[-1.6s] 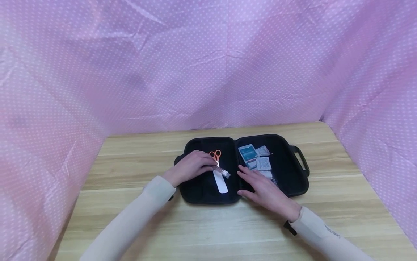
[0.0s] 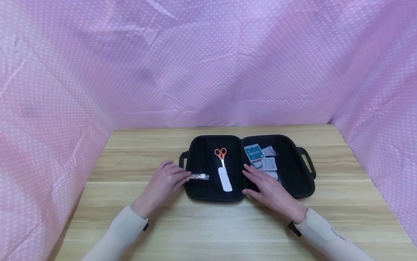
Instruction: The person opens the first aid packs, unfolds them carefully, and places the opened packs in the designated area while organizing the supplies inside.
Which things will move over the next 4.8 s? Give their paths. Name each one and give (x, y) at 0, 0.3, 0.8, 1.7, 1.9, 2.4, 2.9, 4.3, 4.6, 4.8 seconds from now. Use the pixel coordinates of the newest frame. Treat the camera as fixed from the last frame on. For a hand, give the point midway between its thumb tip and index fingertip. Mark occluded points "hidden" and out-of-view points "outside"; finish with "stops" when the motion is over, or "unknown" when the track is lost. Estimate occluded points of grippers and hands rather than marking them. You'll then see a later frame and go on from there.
clear plastic-wrapped swab packet: (195, 177) (193, 179) (194, 180) (205, 185) (209, 185) (211, 187) (210, 187) (218, 195) stops
left hand: (187, 179) (185, 181) (185, 181) (200, 186) (202, 187) (206, 189) (197, 189) (204, 193) stops

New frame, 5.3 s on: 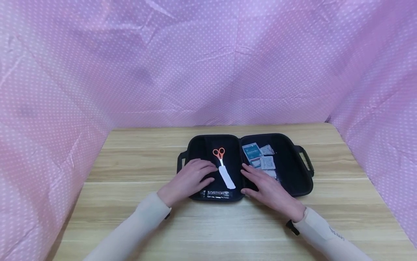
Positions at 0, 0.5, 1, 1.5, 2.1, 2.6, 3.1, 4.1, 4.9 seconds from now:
white wrapped adhesive bandage: (227, 177) (227, 178) (227, 181) (222, 177) (208, 175) (199, 178) (195, 179) (200, 185) (199, 185)
left hand: (214, 176) (223, 176) (224, 180) (218, 177) (203, 175) (195, 177) (190, 179) (197, 181) (191, 195)

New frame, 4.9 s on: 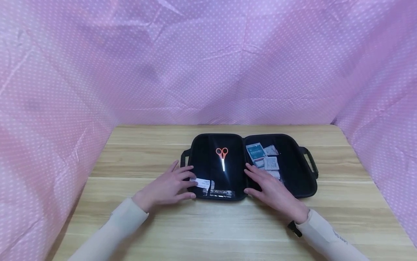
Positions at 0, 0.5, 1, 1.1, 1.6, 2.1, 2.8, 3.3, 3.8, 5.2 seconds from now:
white wrapped adhesive bandage: (203, 183) (214, 185) (215, 184) (215, 184) (221, 186) stops
left hand: (194, 193) (205, 197) (202, 194) (201, 195) (206, 198) (203, 190) (212, 166) (221, 160) (223, 159) (217, 164)

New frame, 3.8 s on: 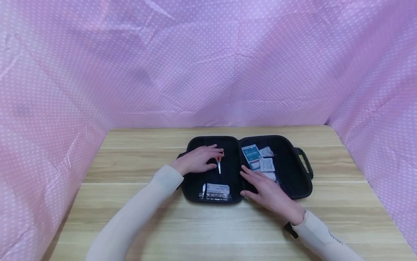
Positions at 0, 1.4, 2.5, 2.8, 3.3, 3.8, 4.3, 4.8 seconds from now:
orange-handled scissors: (218, 159) (214, 166) (196, 172) (190, 176) (188, 179) (191, 178) (201, 178) (207, 178)
left hand: (219, 162) (213, 167) (194, 174) (188, 178) (184, 180) (189, 180) (198, 179) (204, 179)

